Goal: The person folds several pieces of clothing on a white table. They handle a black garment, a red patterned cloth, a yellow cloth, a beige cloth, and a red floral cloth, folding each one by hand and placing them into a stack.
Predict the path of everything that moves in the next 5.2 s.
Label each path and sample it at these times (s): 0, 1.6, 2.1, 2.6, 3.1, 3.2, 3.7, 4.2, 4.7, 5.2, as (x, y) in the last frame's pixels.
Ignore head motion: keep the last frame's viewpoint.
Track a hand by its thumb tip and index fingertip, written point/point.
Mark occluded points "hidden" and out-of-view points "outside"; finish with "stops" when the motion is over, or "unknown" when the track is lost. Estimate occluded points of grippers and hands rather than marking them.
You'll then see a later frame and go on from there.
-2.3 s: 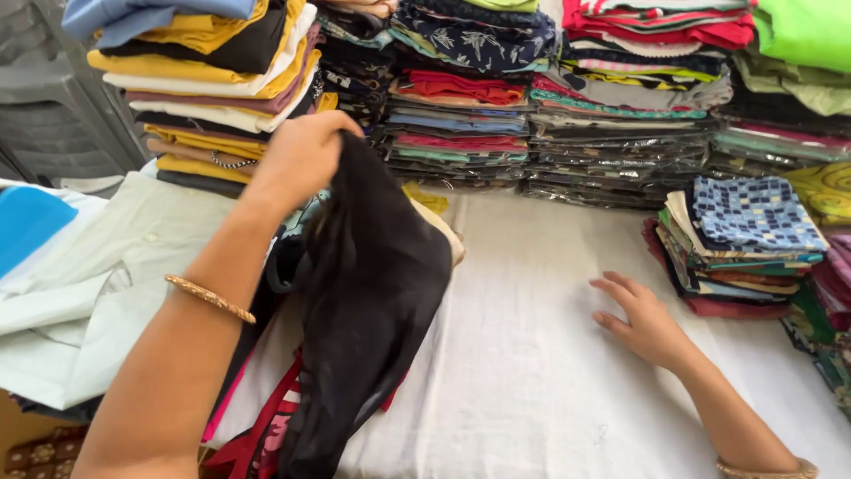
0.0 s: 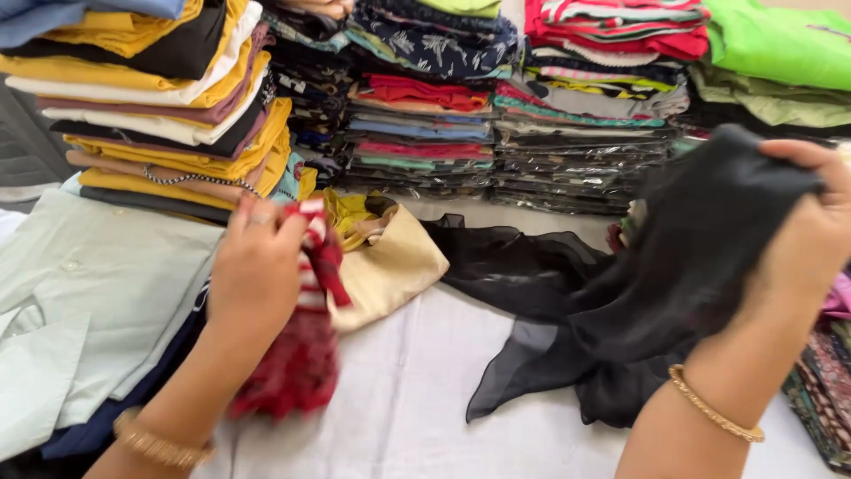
sheer black scarf: (652, 286) (520, 315) (545, 328) (578, 345) (475, 281) (457, 282) (425, 279) (560, 301) (593, 312) (591, 306)
left hand: (299, 246)/(300, 237) (267, 148)/(256, 143) (451, 271)/(454, 247) (540, 381)/(553, 377) (567, 418)/(567, 375) (567, 415)/(559, 378) (569, 338)/(583, 313) (534, 393)/(519, 350) (393, 222)/(388, 217) (482, 258)/(487, 226)

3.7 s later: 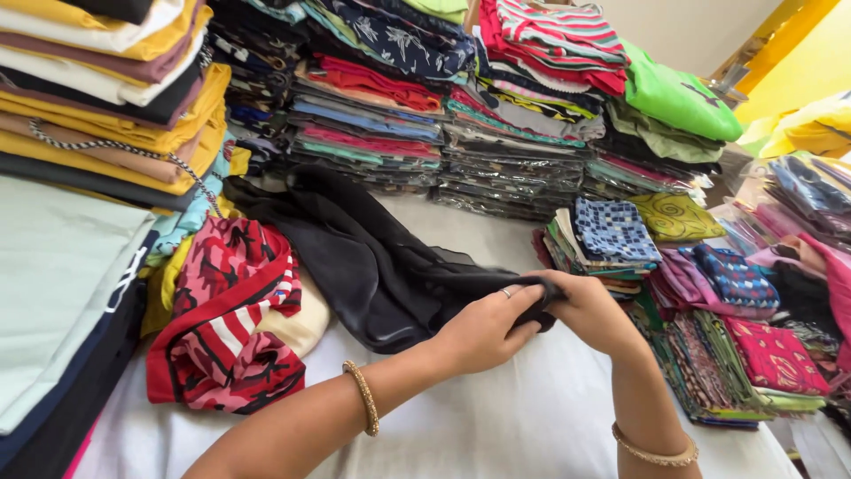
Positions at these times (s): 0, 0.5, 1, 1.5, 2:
sheer black scarf: (386, 273) (509, 294) (536, 304) (530, 299) (531, 284)
left hand: (527, 327)/(538, 304) (488, 379)/(468, 341) (341, 212)/(334, 207) (443, 253)/(450, 222) (492, 361)/(516, 360)
right hand: (540, 314)/(524, 281) (689, 275)/(689, 264) (744, 310)/(742, 313) (741, 315)/(729, 326) (776, 319)/(768, 324)

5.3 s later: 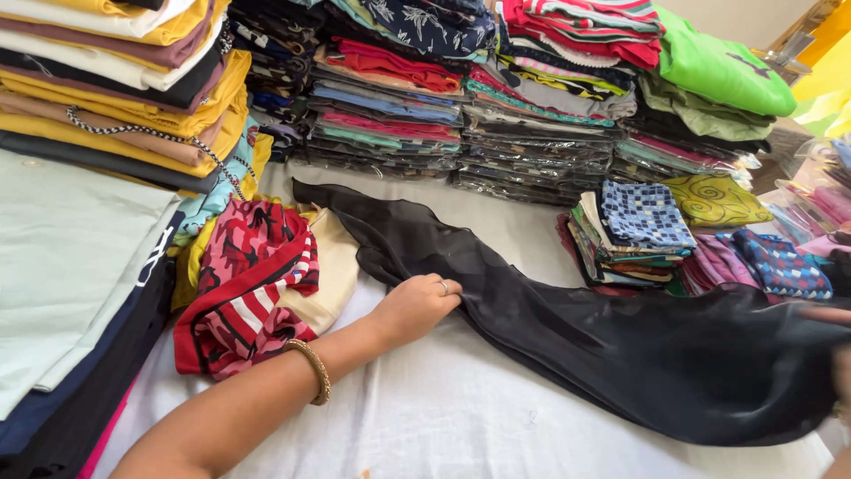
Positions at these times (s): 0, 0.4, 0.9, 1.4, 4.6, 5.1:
sheer black scarf: (572, 333) (544, 312) (523, 314) (464, 258) (486, 214) (478, 337)
left hand: (443, 311)/(454, 305) (437, 305)/(444, 301) (409, 305)/(419, 300) (264, 157)/(286, 146) (61, 91)/(74, 77) (189, 98)/(202, 85)

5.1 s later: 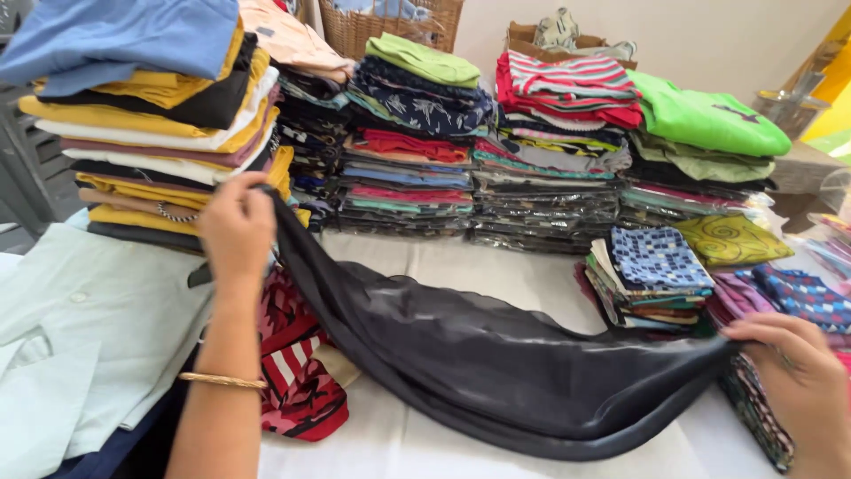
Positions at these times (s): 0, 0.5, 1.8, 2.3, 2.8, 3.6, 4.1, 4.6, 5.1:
sheer black scarf: (492, 373) (488, 366) (623, 334) (634, 334) (637, 343) (603, 318) (627, 333) (640, 319) (479, 313)
left hand: (251, 193)/(260, 182) (483, 281)/(492, 222) (448, 340)/(471, 336) (430, 334)/(437, 335) (448, 320)/(450, 322) (451, 304)/(450, 294) (503, 376)/(505, 365) (461, 342)/(458, 336) (350, 219)/(357, 209)
right hand: (748, 344)/(739, 332) (541, 292)/(538, 277) (713, 255)/(747, 259) (776, 271)/(799, 273) (760, 274)/(785, 273) (737, 261)/(755, 253) (744, 264)/(764, 255) (778, 264)/(803, 262) (622, 261)/(623, 236)

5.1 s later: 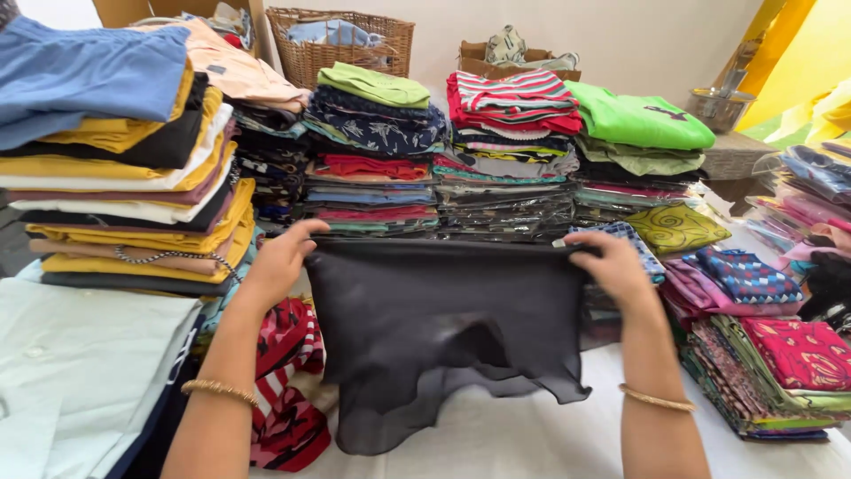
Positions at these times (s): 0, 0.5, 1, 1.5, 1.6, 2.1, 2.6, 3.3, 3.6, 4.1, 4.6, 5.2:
sheer black scarf: (445, 319) (447, 269) (447, 330) (397, 323) (396, 326) (401, 322) (410, 326) (406, 326) (403, 321) (395, 334) (428, 362) (426, 326)
left hand: (311, 238)/(317, 228) (307, 288)/(327, 266) (428, 395)/(433, 357) (461, 445)/(454, 381) (447, 469)/(444, 408) (400, 383)/(405, 332) (380, 383)/(399, 361) (443, 413)/(433, 385) (419, 381)/(402, 373) (362, 355)/(390, 335) (389, 336)/(407, 332) (407, 340)/(388, 295)
right hand: (578, 257)/(577, 233) (588, 305)/(583, 293) (566, 358)/(555, 350) (418, 344)/(409, 343) (402, 364)/(393, 360) (436, 358)/(413, 348) (477, 349)/(448, 333) (403, 329)/(389, 323) (391, 346)/(376, 337) (433, 338)/(406, 333) (455, 373)/(432, 363) (451, 311)/(451, 318)

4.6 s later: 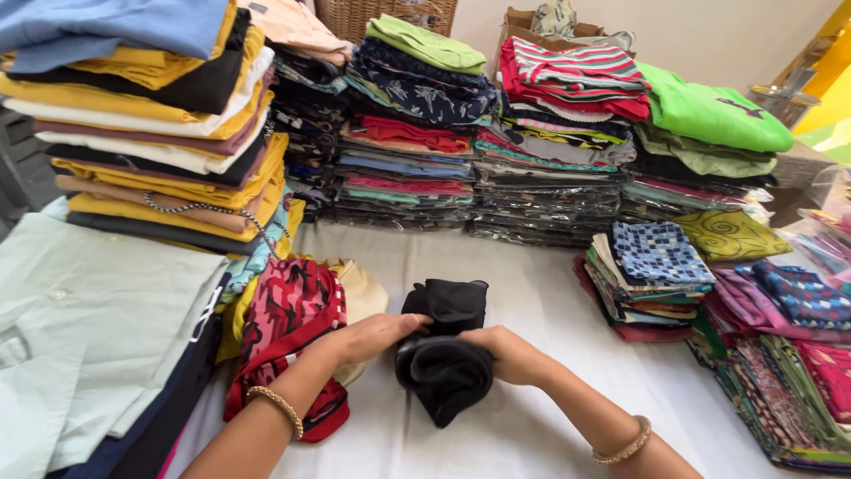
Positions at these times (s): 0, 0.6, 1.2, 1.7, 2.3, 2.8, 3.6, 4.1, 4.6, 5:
sheer black scarf: (445, 346) (447, 307) (461, 291) (633, 245) (669, 257) (657, 258) (647, 248) (660, 243) (642, 257) (630, 256)
red camouflage and striped cloth: (290, 339) (290, 339) (290, 339) (290, 339) (302, 357) (302, 353) (294, 346) (302, 345) (309, 322) (306, 315)
left hand: (409, 314)/(425, 312) (425, 320)/(409, 271) (428, 314)/(417, 267) (449, 368)/(458, 320) (303, 265)/(301, 262) (335, 317)/(316, 311) (331, 296)/(326, 293) (323, 262)/(317, 266) (324, 257)/(315, 260) (324, 263)/(315, 267)
right hand: (472, 360)/(449, 348) (474, 295)/(473, 302) (481, 304)/(475, 284) (671, 255)/(653, 229) (673, 243)/(683, 250) (654, 252)/(667, 242) (657, 226)/(661, 214) (688, 217)/(684, 212) (612, 236)/(626, 219) (611, 240)/(624, 231)

